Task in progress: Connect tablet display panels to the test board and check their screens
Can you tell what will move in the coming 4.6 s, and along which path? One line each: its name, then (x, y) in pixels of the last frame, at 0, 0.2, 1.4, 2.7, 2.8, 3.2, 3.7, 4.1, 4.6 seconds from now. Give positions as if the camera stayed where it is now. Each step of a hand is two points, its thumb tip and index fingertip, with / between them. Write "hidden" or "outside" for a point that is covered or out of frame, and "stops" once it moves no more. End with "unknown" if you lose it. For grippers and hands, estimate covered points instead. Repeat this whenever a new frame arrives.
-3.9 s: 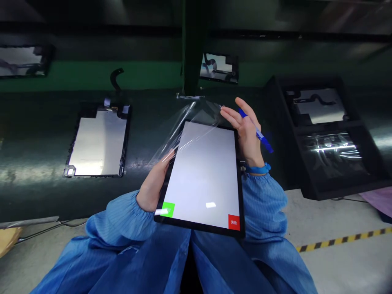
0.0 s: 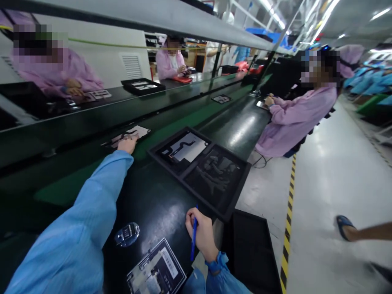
blue pen: (194, 238) (195, 236) outside outside outside (86, 269) outside (145, 272) (158, 262)
tablet display panel: (182, 151) (182, 151) (76, 269) (77, 291) stops
test circuit board: (157, 270) (157, 270) (158, 271) outside outside outside outside (127, 282) (145, 275)
right hand: (189, 217)/(186, 220) (190, 217)/(186, 219) outside/(151, 276) outside outside (70, 273)/(68, 270) outside (123, 269)/(124, 263) (145, 261)/(142, 250)

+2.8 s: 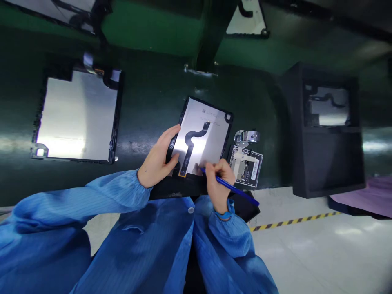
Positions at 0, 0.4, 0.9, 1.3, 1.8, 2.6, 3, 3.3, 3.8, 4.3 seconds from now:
blue pen: (232, 188) (222, 134) (278, 180) (281, 179) (256, 177) (256, 176) (244, 172) (258, 189) (272, 197) (265, 184)
tablet display panel: (200, 140) (201, 141) (202, 139) (202, 139) (202, 139) (202, 139) (202, 139) (202, 142) (227, 150) (201, 149)
test circuit board: (246, 167) (246, 167) (246, 167) (252, 169) (237, 173) (236, 173) (235, 173) (245, 178) stops
left hand: (176, 153)/(184, 128) (181, 155)/(186, 129) (232, 168)/(237, 162) (230, 171)/(232, 165) (222, 167)/(223, 166) (223, 168)/(220, 168) (222, 167)/(221, 167) (208, 165)/(205, 135) (226, 138)/(247, 148) (184, 127)/(196, 134)
right hand: (208, 162)/(215, 176) (210, 125)/(212, 122) (238, 163)/(254, 166) (256, 160)/(262, 158) (244, 166)/(249, 159) (244, 166)/(249, 160) (229, 165)/(247, 150) (233, 178)/(250, 160) (250, 192)/(265, 152) (255, 167)/(274, 138)

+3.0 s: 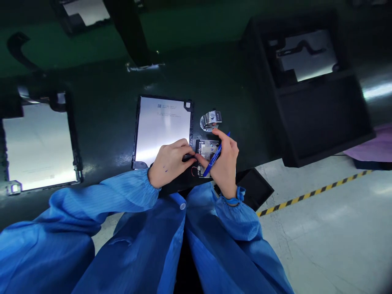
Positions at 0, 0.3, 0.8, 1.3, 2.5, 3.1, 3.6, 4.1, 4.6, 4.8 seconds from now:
blue pen: (216, 156) (224, 170) (228, 176) (215, 163) (206, 169) (199, 171) (233, 124) (258, 204) hidden (215, 118)
tablet display panel: (164, 135) (164, 137) (176, 139) (163, 144) (165, 141) (165, 141) (176, 148) (173, 146) (177, 157) (178, 156)
test circuit board: (211, 158) (222, 161) stops
clear protective film: hidden hidden hidden (162, 146) (161, 141) (157, 142) (167, 148) (172, 160) (115, 156) (109, 139)
left hand: (194, 156)/(194, 157) (162, 159)/(155, 129) (132, 126)/(167, 131) (130, 127)/(152, 130) (119, 136)/(137, 128) (119, 134)/(141, 131) (128, 139)/(159, 143) (115, 139)/(153, 144) (139, 147)/(162, 154) (139, 145)/(159, 147)
right hand: (199, 152)/(212, 132) (199, 165)/(208, 141) (202, 176)/(213, 128) (196, 148)/(211, 110) (182, 162)/(211, 117) (187, 155)/(212, 120) (211, 106)/(216, 115) (227, 179)/(224, 186) (147, 74)/(148, 63) (171, 134)/(185, 49)

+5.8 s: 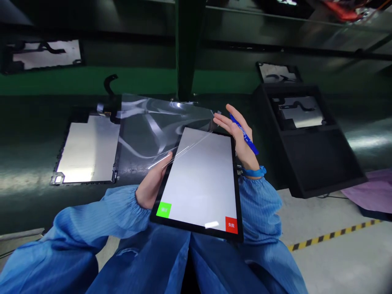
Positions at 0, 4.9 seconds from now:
blue pen: (244, 135) (317, 199)
tablet display panel: (200, 183) (184, 74)
black two-compartment tray: (309, 136) (299, 146)
right hand: (234, 122)/(227, 107) (314, 194)/(346, 197)

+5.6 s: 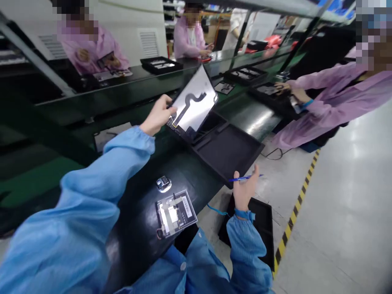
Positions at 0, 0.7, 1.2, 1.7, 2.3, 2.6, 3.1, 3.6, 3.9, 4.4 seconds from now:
blue pen: (245, 178) (187, 223) (133, 240) (134, 236) (119, 198) (103, 217) (205, 172) (192, 207) (178, 208) (176, 209)
tablet display panel: (192, 104) (109, 217) (117, 209) (117, 207) (114, 212) stops
black two-compartment tray: (219, 145) (206, 138) (206, 138) (206, 138) (206, 138) (206, 138) (201, 145) (200, 157) stops
test circuit board: (176, 214) (176, 214) (176, 214) (176, 214) (176, 214) (176, 214) (176, 214) (176, 214) (167, 210) (166, 211)
left hand: (174, 112)/(173, 106) (92, 242)/(89, 230) (96, 232)/(97, 210) (95, 232)/(94, 212) (86, 232)/(91, 211) (91, 223)/(99, 213) (115, 227)/(117, 219) (142, 215)/(142, 213) (148, 217)/(149, 217) (152, 217)/(153, 217)
right hand: (233, 175)/(250, 166) (175, 210)/(174, 202) (101, 238)/(117, 239) (112, 237)/(121, 244) (99, 197)/(107, 194) (73, 220)/(102, 209) (197, 163)/(201, 154) (186, 189)/(184, 184) (167, 201)/(167, 194) (166, 202)/(166, 196)

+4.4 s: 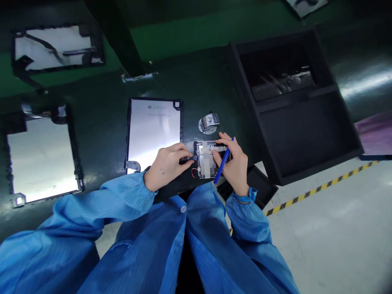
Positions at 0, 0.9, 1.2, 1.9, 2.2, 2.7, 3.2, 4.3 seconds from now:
blue pen: (224, 162) (224, 161) (223, 161) (223, 161) (223, 161) (228, 166) (192, 172) (234, 167)
tablet display panel: (154, 137) (154, 137) (154, 137) (154, 137) (154, 137) (154, 137) (152, 141) (142, 138)
left hand: (193, 159)/(193, 159) (194, 158)/(194, 158) (192, 159)/(193, 157) (193, 159)/(194, 157) (192, 158)/(193, 158) (181, 162)/(181, 138) (106, 130)/(129, 135) (105, 128)/(113, 130)
right hand: (214, 150)/(215, 143) (214, 150)/(214, 143) (214, 150)/(214, 143) (214, 150)/(214, 143) (213, 150)/(214, 141) (213, 152)/(238, 128) (173, 183)/(178, 141) (227, 149)/(224, 154)

